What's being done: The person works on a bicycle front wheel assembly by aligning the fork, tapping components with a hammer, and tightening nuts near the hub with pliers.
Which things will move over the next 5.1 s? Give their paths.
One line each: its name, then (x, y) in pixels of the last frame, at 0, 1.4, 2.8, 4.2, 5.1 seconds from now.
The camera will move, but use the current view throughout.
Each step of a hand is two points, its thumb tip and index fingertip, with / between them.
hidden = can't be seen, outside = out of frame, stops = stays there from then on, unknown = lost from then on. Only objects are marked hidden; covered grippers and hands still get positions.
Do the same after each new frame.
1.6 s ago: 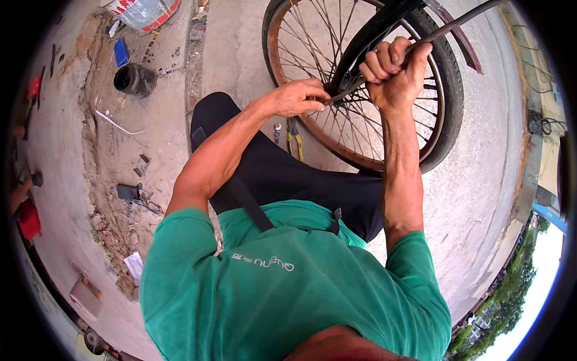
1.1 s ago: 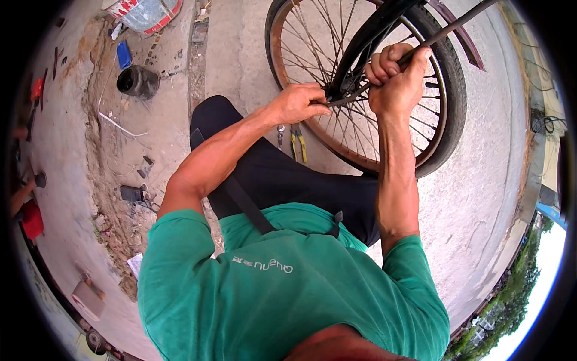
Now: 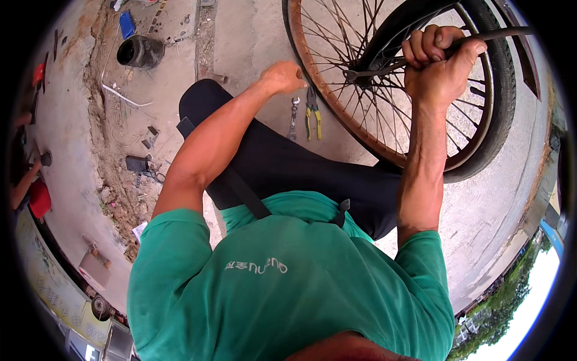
claw hammer with pale handle: (211, 78) (211, 102) hidden hidden hidden
long metal fork support rod: (473, 38) (487, 27) outside (460, 15) (491, 37)
left hand: (304, 82)/(295, 76) (216, 111)/(208, 113) unknown
right hand: (489, 48)/(440, 39) (457, 50)/(419, 53) (427, 20)/(389, 28) (449, 30)/(407, 34) (477, 53)/(436, 54)

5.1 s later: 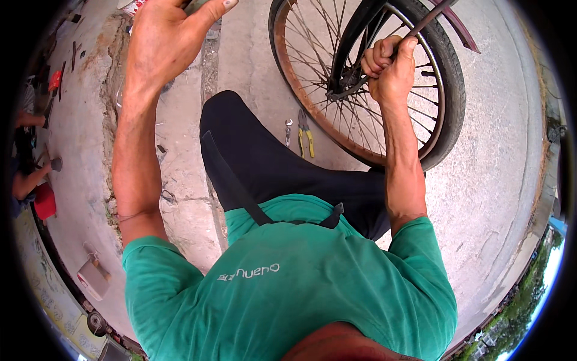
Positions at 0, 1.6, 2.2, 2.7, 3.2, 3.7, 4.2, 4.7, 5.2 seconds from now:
claw hammer with pale handle: hidden hidden hidden hidden (205, 59) (271, 89) (250, 78) (242, 99) (236, 114)
long metal fork support rod: (426, 22) (393, 3) (394, 4) (397, 23) (394, 37) (401, 36) (403, 37) (395, 44) (381, 55)
right hand: (417, 40)/(384, 52) (380, 37)/(353, 51) (384, 36)/(357, 51) (392, 36)/(361, 48) (367, 66)/(382, 47) (352, 96)/(367, 81) (345, 96)/(359, 91) (339, 92)/(355, 91) (406, 119)/(416, 98)

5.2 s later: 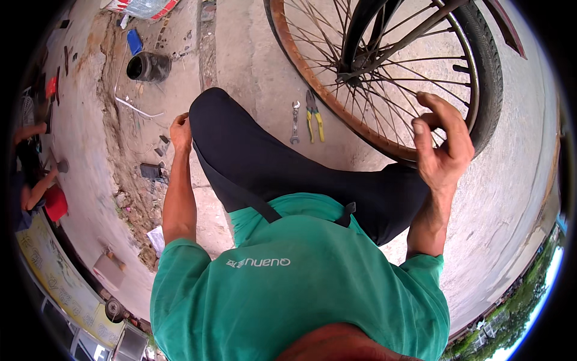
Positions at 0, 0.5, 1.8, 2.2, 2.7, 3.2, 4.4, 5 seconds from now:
claw hammer with pale handle: (243, 100) (242, 114) stops
spoked front wheel with rusty rim: (371, 63) (377, 67) (386, 76) stops
small dark axle nut: hidden hidden (299, 83) (306, 73) (313, 71) (316, 71) stops
left hand: (189, 116)/(189, 114) (293, 106)/(288, 98) (301, 84)/(297, 84) (299, 71)/(303, 68) (310, 68)/(310, 68) (314, 76)/(311, 69) (323, 79)/(319, 70) (322, 72)/(315, 66)
right hand: (431, 119)/(445, 94) (410, 102)/(394, 101) (387, 112)/(381, 110) (389, 111)/(385, 114) (387, 108)/(385, 117) (382, 106)/(384, 114) stops

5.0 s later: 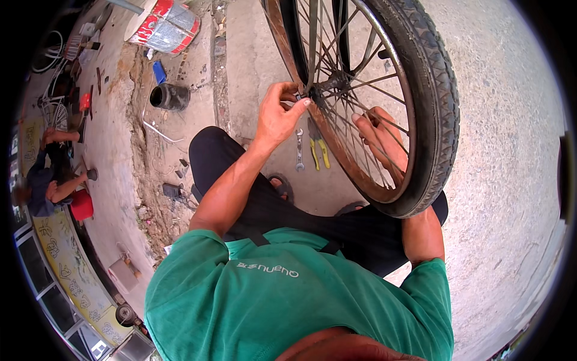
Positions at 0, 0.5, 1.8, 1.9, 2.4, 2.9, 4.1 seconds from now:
left hand: (301, 95)/(297, 91) (301, 98)/(298, 100) (304, 100)/(297, 93) (304, 103)/(301, 101) (305, 101)/(301, 97) (303, 94)/(299, 92) (305, 102)/(304, 102)
right hand: (361, 125)/(366, 126) (362, 125)/(367, 126) (363, 124)/(366, 121) (363, 126)/(367, 121) (367, 129)/(366, 116) (366, 133)/(366, 117) (368, 134)/(365, 114)

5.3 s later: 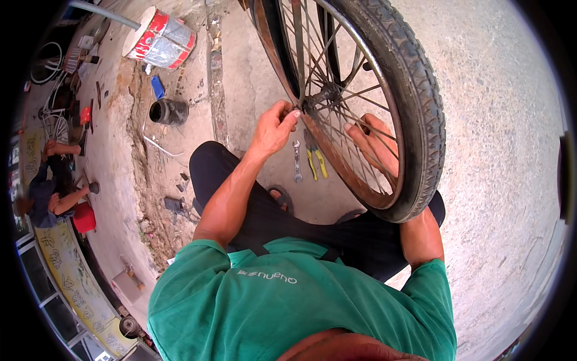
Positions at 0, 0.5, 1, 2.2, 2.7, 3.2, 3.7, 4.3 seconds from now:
yellow-handled pliers: (314, 154) (314, 154) (314, 154) (314, 154) (314, 154) (314, 154) (301, 160) hidden
spoked front wheel with rusty rim: (343, 94) (343, 94) (343, 94) (343, 94) (343, 94) (343, 94) (328, 96) (353, 81)
left hand: (297, 114)/(293, 111) (296, 110)/(292, 109) (295, 111)/(296, 116) (294, 139)/(291, 138) (292, 160)/(287, 162) (303, 156)/(297, 157) (302, 161)/(299, 161) (246, 191)/(241, 193)
right hand: (357, 133)/(353, 120) (358, 135)/(359, 128) (354, 131)/(360, 115) (346, 135)/(361, 135) (345, 135)/(358, 133) (344, 133)/(356, 128) (367, 127)/(371, 124) (423, 253)/(406, 242)

